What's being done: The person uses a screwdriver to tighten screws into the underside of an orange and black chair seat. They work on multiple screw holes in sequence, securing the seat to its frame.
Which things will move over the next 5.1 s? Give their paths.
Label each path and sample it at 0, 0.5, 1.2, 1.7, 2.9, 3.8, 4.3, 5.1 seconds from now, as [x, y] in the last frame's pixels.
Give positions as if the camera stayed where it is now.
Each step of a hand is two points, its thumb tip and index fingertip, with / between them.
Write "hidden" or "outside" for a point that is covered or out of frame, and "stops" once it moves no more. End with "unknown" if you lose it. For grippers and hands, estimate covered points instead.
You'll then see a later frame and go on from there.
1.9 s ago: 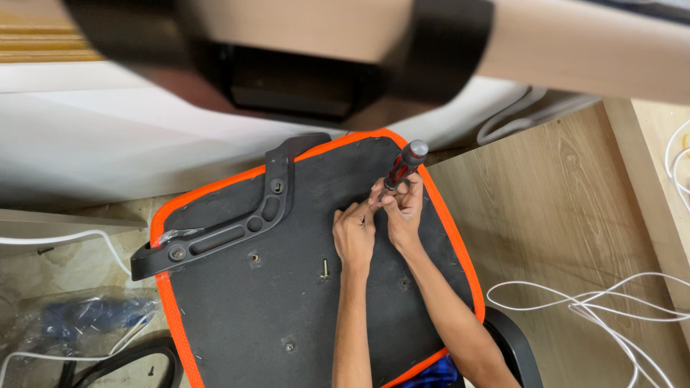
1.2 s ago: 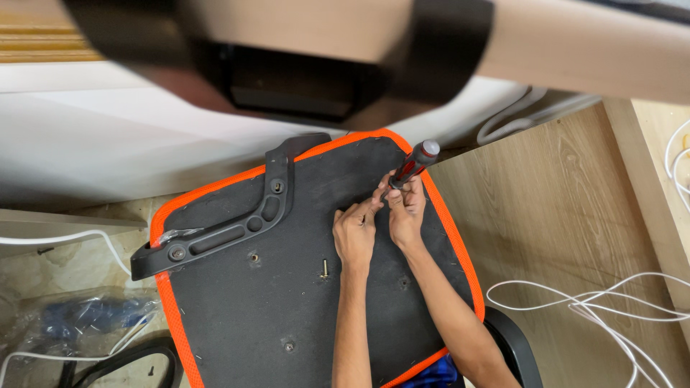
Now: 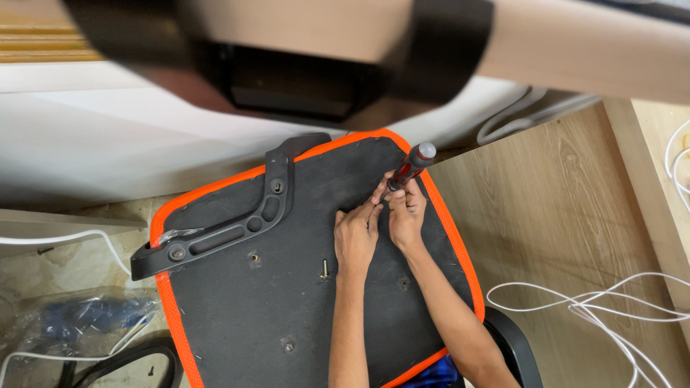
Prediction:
red and black screwdriver: [405, 172] [409, 173] [396, 186] [406, 173] [406, 169] [404, 168] [402, 171] [403, 175]
right hand: [397, 189]/[388, 176] [400, 194]/[390, 178] [383, 202]/[390, 184] [390, 195]/[395, 178] [399, 189]/[390, 174] [397, 186]/[388, 172] [393, 192]/[389, 172] [389, 194]/[394, 177]

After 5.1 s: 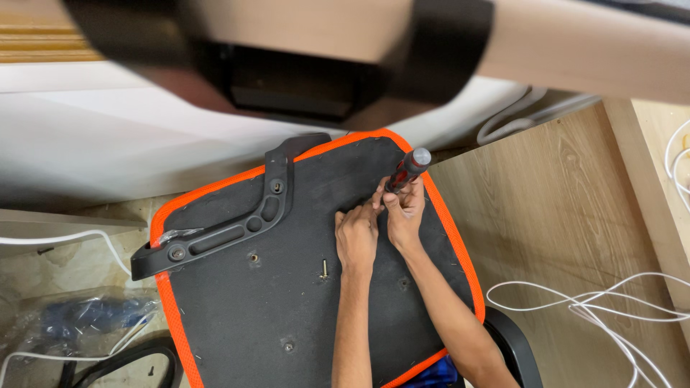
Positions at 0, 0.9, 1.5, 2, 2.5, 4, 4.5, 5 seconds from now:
red and black screwdriver: [403, 176] [387, 191] [409, 175] [432, 171] [407, 162] [330, 214] [324, 221] [335, 212]
left hand: [376, 207]/[372, 205] [375, 209]/[372, 215] [380, 209]/[377, 216] [382, 213]/[383, 222] [392, 223]/[378, 235] [333, 254]/[321, 267] [338, 229]/[341, 232] [336, 226]/[340, 228]
right hand: [389, 194]/[395, 177] [389, 204]/[381, 190] [399, 195]/[389, 184] [426, 191]/[410, 181] [405, 181]/[393, 182] [337, 230]/[345, 211] [342, 236]/[342, 222] [346, 230]/[349, 214]

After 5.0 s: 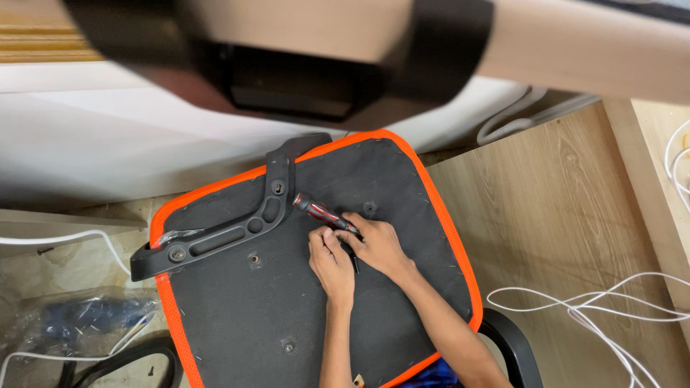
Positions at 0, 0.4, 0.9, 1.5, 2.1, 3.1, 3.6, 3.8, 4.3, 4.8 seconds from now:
red and black screwdriver: [329, 217] [323, 225] [315, 255] [319, 245] stops
left hand: [329, 231]/[334, 233] [344, 233]/[344, 233] [352, 231]/[351, 233] [361, 225]/[355, 226] [361, 219]/[356, 216] [364, 222]/[362, 215] [363, 221]/[361, 216] [363, 221]/[360, 214] [363, 218]/[358, 215] [363, 218]/[357, 210]
right hand: [341, 234]/[344, 218] [343, 242]/[343, 225] [343, 250]/[348, 242] [357, 231]/[354, 234] [381, 204]/[380, 198] [367, 209]/[374, 206] [369, 209]/[373, 205] [364, 208]/[375, 206] [364, 210]/[374, 208] [369, 210]/[366, 202]

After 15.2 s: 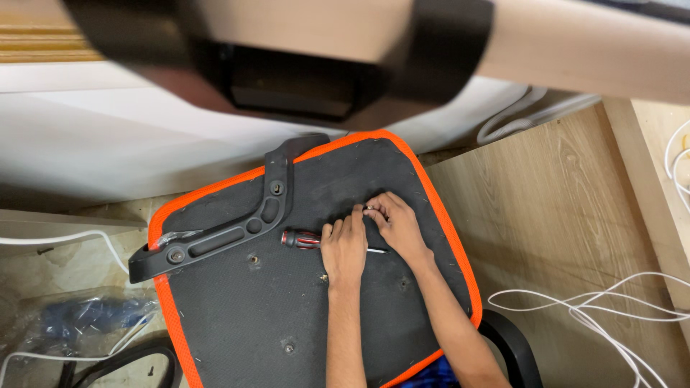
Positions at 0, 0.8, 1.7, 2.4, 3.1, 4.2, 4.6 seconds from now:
red and black screwdriver: [317, 241] [317, 241] [330, 221] [422, 185] [421, 189] [401, 194] [404, 199]
right hand: [369, 211]/[371, 206] [367, 212]/[367, 203] [369, 236]/[359, 229] [395, 200]/[393, 199] [392, 200]/[391, 199] [380, 208]/[374, 200] [373, 207]/[379, 202]

